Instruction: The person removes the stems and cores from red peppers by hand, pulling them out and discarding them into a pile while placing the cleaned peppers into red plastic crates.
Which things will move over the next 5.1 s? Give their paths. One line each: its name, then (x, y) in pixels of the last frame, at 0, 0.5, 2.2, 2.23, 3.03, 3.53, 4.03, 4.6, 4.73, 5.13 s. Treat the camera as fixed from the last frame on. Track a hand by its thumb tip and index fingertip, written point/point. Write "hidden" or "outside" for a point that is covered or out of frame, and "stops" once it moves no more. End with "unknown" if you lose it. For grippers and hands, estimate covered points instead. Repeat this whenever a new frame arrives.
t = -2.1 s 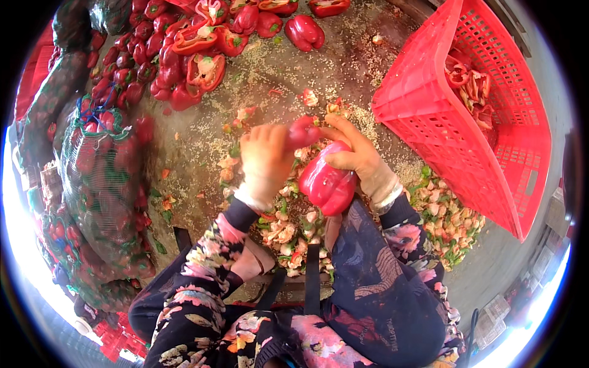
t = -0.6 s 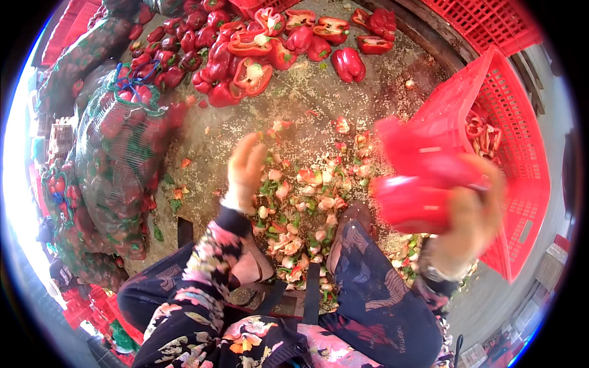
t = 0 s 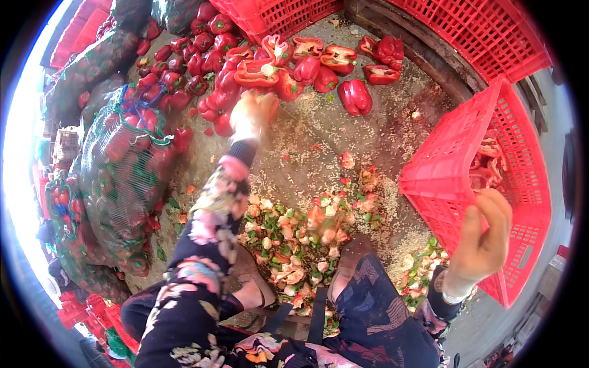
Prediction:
red pepper half: (262, 101) (317, 168) (357, 226) (357, 228) (513, 256) hidden hidden hidden hidden hidden
red pepper piece: hidden (274, 121) (274, 114) (275, 115) (551, 222) hidden hidden hidden hidden hidden
red pepper with green stem: (225, 124) (225, 124) (225, 124) (225, 124) (225, 124) (233, 126) (335, 205) (332, 209) (340, 213) (339, 231)
left hand: (272, 95)/(253, 95) (319, 171)/(320, 156) (279, 137)/(267, 119) (280, 137)/(270, 117) (505, 215)/(516, 194) (236, 132)/(229, 118) (309, 215)/(319, 190) (316, 223)/(324, 195) (336, 235)/(339, 200) (336, 242)/(353, 227)
right hand: (471, 209)/(481, 198) (368, 189)/(360, 175) (361, 204)/(368, 196) (359, 206)/(366, 198) (501, 204)/(503, 189) (465, 202)/(467, 186) (342, 190)/(337, 186) (355, 205)/(347, 187) (361, 195)/(356, 183) (360, 199)/(349, 197)

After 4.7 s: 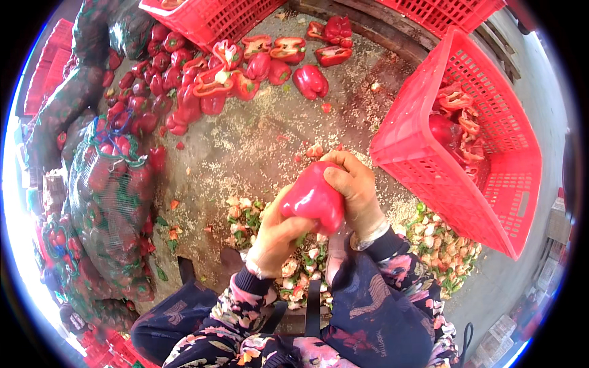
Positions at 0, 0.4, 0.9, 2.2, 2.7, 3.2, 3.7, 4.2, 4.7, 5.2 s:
red pepper with green stem: (315, 196) (316, 213) (326, 211) (348, 214) (262, 221) (204, 294) (230, 294) (251, 295) (279, 322) hidden
left hand: (308, 216)/(308, 182) (305, 222)/(324, 205) (343, 232)/(349, 221) (333, 235)/(334, 220) (217, 328)/(220, 299) outside (191, 367)/(203, 364) outside/(221, 366) outside (106, 214)/(114, 221)
right hand: (326, 172)/(321, 162) (326, 176)/(317, 177) (318, 207)/(318, 183) (322, 211)/(316, 199) (170, 276)/(181, 276) (145, 367)/(149, 360) (179, 362)/(187, 357) (208, 366)/(204, 356) outside (495, 185)/(515, 180)

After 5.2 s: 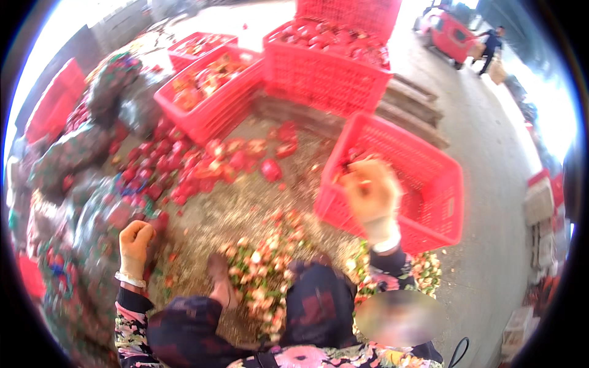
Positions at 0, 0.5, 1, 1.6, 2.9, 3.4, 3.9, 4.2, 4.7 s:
large red pepper half: hidden hidden (195, 176) (195, 176) (222, 203) (233, 213) (235, 212) stops
left hand: (150, 227)/(153, 233) (232, 172)/(223, 167) (230, 185)/(230, 185) (226, 198)/(227, 197) (218, 205)/(221, 199) (226, 213)/(234, 205) (225, 215)/(235, 211) stops
right hand: (353, 177)/(358, 169) (256, 239)/(255, 234) (252, 197)/(248, 206) (243, 184)/(242, 189) (233, 200)/(230, 189) (250, 202)/(244, 205) (249, 199)/(244, 204) (250, 195)/(245, 201) (256, 200)/(249, 203)

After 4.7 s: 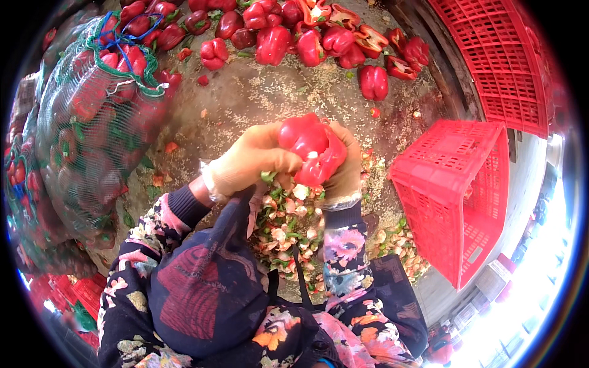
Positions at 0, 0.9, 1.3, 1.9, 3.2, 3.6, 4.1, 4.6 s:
large red pepper half: (313, 149) (335, 153) (310, 129) hidden hidden hidden hidden hidden
red pepper half: (272, 44) (272, 44) (272, 44) (269, 48) (306, 133) (308, 133) (284, 153) (508, 202)
red pepper half with green stem: (261, 14) (261, 14) (261, 14) (261, 14) (269, 95) (281, 104) stops
left hand: (297, 165)/(310, 138) (326, 154)/(336, 139) (285, 117)/(292, 106) (274, 50)/(267, 39) (265, 107)/(267, 85) (302, 132)/(300, 133) (290, 132)/(300, 143) (266, 111)/(277, 101)
right hand: (337, 126)/(323, 124) (352, 131)/(331, 124) (382, 119)/(361, 114) (433, 142)/(440, 131) (325, 148)/(302, 106) (303, 158)/(310, 103) (284, 166)/(289, 122) (504, 194)/(530, 197)

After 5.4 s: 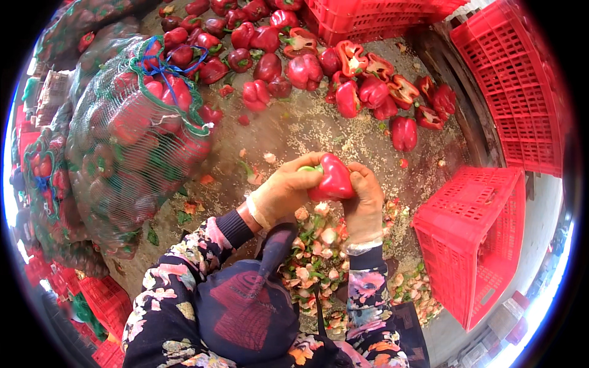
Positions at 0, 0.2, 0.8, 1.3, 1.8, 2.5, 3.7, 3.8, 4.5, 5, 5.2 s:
red pepper half with green stem: (331, 178) (341, 183) (355, 175) (383, 166) (360, 198) (349, 206) (407, 189) (408, 193) hidden hidden hidden
dark red pepper half: (268, 67) (268, 67) (268, 67) (268, 67) (268, 67) (276, 73) (407, 147) (411, 150) hidden hidden hidden
red pepper half with core: (352, 58) (352, 58) (352, 58) (352, 58) (352, 58) (352, 58) (352, 58) (352, 58) (381, 166) (377, 184) (379, 189)
small red pepper: (256, 95) (256, 95) (256, 95) (256, 95) (259, 102) (262, 110) (276, 117) stops
left hand: (321, 173)/(333, 160) (335, 191)/(340, 170) (357, 196)/(364, 178) (301, 206)/(326, 197) (300, 106)/(296, 93) (286, 70)/(276, 63) (360, 91)/(356, 82) (360, 82)/(354, 69) (374, 168)/(381, 148) (369, 212)/(377, 182) (371, 215)/(370, 194)
right hand: (360, 173)/(350, 166) (358, 167)/(348, 169) (358, 154)/(354, 148) (388, 145)/(386, 140) (373, 175)/(371, 171) (361, 179)/(360, 172) (412, 173)/(407, 146) (406, 171)/(404, 147) (400, 172)/(409, 146) (359, 200)/(390, 168) (366, 192)/(395, 176)

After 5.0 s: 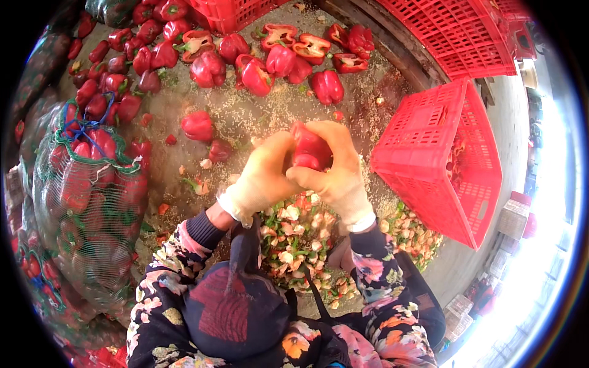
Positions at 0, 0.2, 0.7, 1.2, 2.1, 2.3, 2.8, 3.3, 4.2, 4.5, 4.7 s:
red pepper half with core: (309, 149) (314, 154) (316, 150) (329, 162) (499, 179) (471, 170) hidden hidden hidden hidden hidden
red pepper half: (257, 76) (257, 76) (257, 76) (257, 76) (257, 76) (252, 67) (253, 89) (303, 154) (324, 160) (330, 143) (476, 153)
left hand: (311, 179)/(306, 148) (313, 182)/(304, 162) (317, 181)/(301, 159) (287, 156)/(281, 161) (275, 99)/(272, 83) (259, 87)/(261, 74) (246, 103)/(245, 90) (314, 156)/(311, 143) (320, 204)/(318, 187) (262, 188)/(256, 163) (198, 145)/(191, 120)
right hand: (291, 173)/(312, 130) (297, 162)/(321, 135) (337, 133)/(329, 121) (358, 139)/(319, 134) (495, 160)/(514, 164) (480, 159)/(496, 157) (292, 153)/(298, 147) (320, 146)/(310, 129) (328, 149)/(314, 147) (338, 149)/(337, 123) (453, 144)/(480, 134)

